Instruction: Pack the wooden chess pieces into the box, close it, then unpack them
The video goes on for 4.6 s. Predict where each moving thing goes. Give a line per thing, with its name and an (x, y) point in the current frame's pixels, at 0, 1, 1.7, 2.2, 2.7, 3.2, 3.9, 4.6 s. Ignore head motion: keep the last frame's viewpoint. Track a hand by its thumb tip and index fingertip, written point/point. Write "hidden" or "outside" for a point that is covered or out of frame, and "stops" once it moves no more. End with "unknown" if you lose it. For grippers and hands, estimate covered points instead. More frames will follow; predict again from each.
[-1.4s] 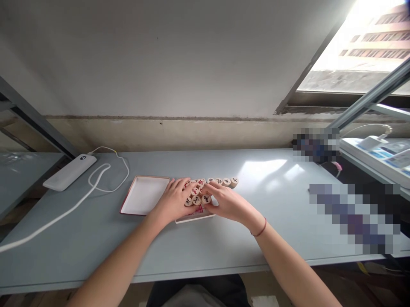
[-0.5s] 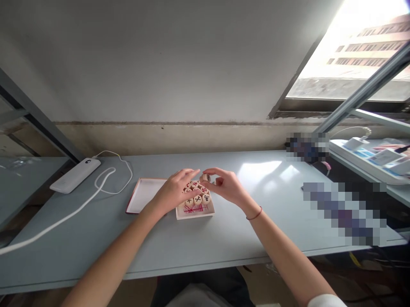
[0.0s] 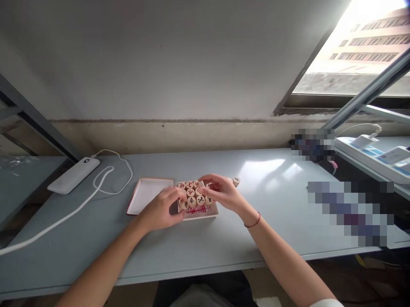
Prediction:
stack of black-marked wooden chess pieces: (207, 185) (202, 195) (191, 211) (188, 211) (183, 212) hidden hidden hidden
stack of black-marked wooden chess pieces: (222, 183) (222, 183) (222, 183) (222, 183) (222, 183) (222, 183) (208, 188) (201, 204)
left hand: (181, 209)/(186, 206) (184, 212)/(190, 214) (172, 200)/(181, 203) (172, 200)/(182, 202) (172, 200)/(183, 203) (189, 222)/(190, 218) (195, 200)/(201, 189) (193, 220)/(197, 214)
right hand: (199, 190)/(197, 184) (195, 201)/(194, 195) (189, 219)/(189, 215) (194, 217)/(196, 218) (193, 223)/(189, 217) (224, 184)/(216, 182) (202, 193)/(200, 188) (205, 212)/(205, 205)

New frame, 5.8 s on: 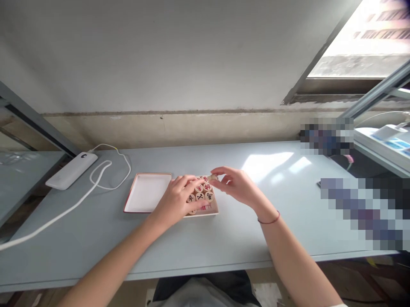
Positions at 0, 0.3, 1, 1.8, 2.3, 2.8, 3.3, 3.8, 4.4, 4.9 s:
printed chess box lid: (148, 193) (148, 193) (148, 193) (148, 193) (148, 193) (148, 193) (148, 193) (148, 191) (192, 174) (196, 191)
stack of black-marked wooden chess pieces: (213, 179) (208, 185) (210, 196) hidden hidden hidden (202, 209) (202, 209) (202, 209) hidden
stack of black-marked wooden chess pieces: (239, 177) (239, 177) (239, 177) (238, 178) (210, 190) (211, 205) (211, 207) (211, 207) (211, 207) hidden
left hand: (206, 200)/(205, 182) (203, 193)/(208, 182) (205, 220)/(200, 210) (210, 217)/(208, 207) (210, 200)/(210, 186) (210, 208)/(209, 207) (200, 198)/(199, 198) (173, 184)/(168, 188) (167, 175)/(167, 183) (179, 182)/(177, 176)
right hand: (213, 181)/(211, 176) (206, 184)/(207, 182) (216, 199)/(208, 195) (236, 179)/(233, 173) (206, 194)/(202, 187) (214, 180)/(213, 179) (216, 199)/(213, 196) (216, 210)/(213, 211) (225, 195)/(224, 173) (216, 188)/(212, 176)

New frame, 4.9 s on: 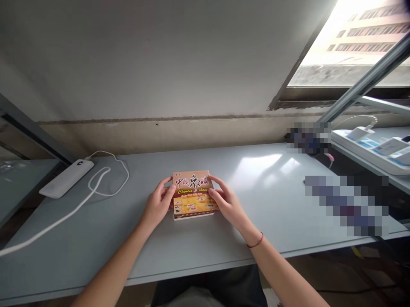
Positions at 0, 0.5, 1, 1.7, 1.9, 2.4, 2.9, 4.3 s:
printed chess box lid: (192, 194) (191, 197) (193, 189) (190, 178) stops
left hand: (176, 185)/(174, 180) (173, 191)/(174, 187) (175, 184)/(176, 179) (166, 163)/(168, 166) (163, 163)/(165, 163) stops
right hand: (211, 189)/(207, 179) (207, 194)/(202, 185) (207, 185)/(204, 182) (207, 157)/(207, 164) (206, 160)/(207, 164) stops

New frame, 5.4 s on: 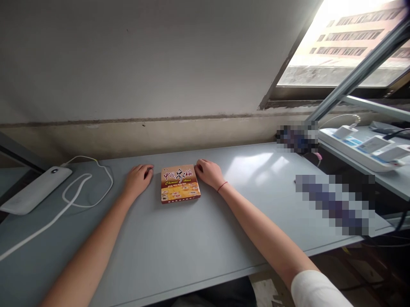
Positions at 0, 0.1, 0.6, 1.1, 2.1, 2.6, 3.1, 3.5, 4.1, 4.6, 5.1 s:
printed chess box lid: (180, 183) (180, 183) (173, 178) (143, 185) (121, 197) stops
red-marked wooden chess piece: hidden hidden hidden hidden hidden hidden hidden hidden (174, 178) (198, 165) (198, 164)
left hand: (151, 170)/(153, 169) (152, 170)/(155, 168) (178, 197)/(169, 171) (131, 192)/(107, 177) (158, 179)/(157, 181) (161, 175)/(164, 177) (159, 182)/(158, 184) (158, 181)/(160, 183) (173, 179)/(174, 180) (161, 177)/(165, 178) (156, 179)/(160, 180)
right hand: (197, 166)/(198, 170) (197, 164)/(198, 170) (190, 159)/(183, 156) (200, 171)/(197, 170) (190, 179)/(186, 177) (198, 167)/(194, 165) (199, 169)/(197, 165) (199, 170)/(196, 167) (176, 190)/(170, 183) (201, 165)/(199, 165) (200, 169)/(198, 166)

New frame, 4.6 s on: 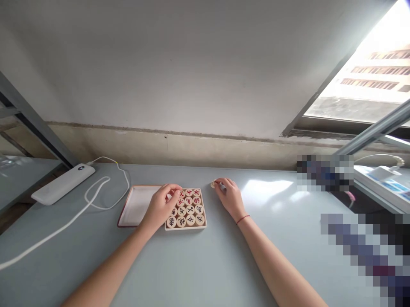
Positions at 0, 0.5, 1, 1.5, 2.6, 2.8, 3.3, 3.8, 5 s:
red-marked wooden chess piece: hidden hidden hidden hidden (184, 187) (186, 188) (214, 181) (221, 183) (221, 182)
left hand: (179, 190)/(182, 192) (172, 191)/(175, 192) (175, 193)/(173, 197) (180, 194)/(178, 196) (183, 189)/(181, 184) (184, 191)/(184, 186) (190, 197)/(190, 193) (188, 197)/(190, 195) (199, 195)/(196, 195)
right hand: (217, 183)/(215, 183) (216, 187)/(214, 183) (216, 187)/(215, 182) (215, 187)/(214, 182) (224, 184)/(224, 181) (223, 185)/(224, 181) (214, 189)/(212, 183) (223, 188)/(221, 184) (199, 201)/(197, 192)

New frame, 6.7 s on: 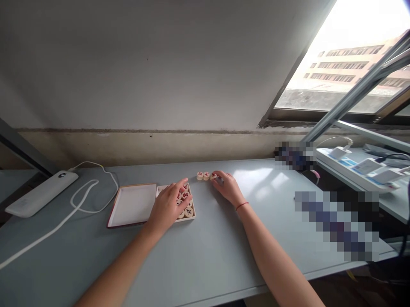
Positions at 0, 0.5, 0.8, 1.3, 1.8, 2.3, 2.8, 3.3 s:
red-marked wooden chess piece: hidden hidden hidden (189, 185) (222, 173) (220, 178) (220, 178) hidden
red-marked wooden chess piece: hidden hidden hidden hidden (180, 184) (188, 189) (220, 175) (220, 176)
left hand: (189, 195)/(188, 181) (177, 188)/(176, 195) (186, 188)/(183, 192) (188, 186)/(188, 187) (182, 188)/(182, 181) (186, 194)/(190, 187) (185, 193)/(188, 185) (183, 192)/(185, 184)
right hand: (215, 180)/(212, 176) (206, 183)/(201, 180) (195, 193)/(189, 192) (190, 191)/(186, 183) (223, 176)/(222, 173) (188, 194)/(187, 190) (221, 179)/(219, 176) (216, 179)/(218, 177)

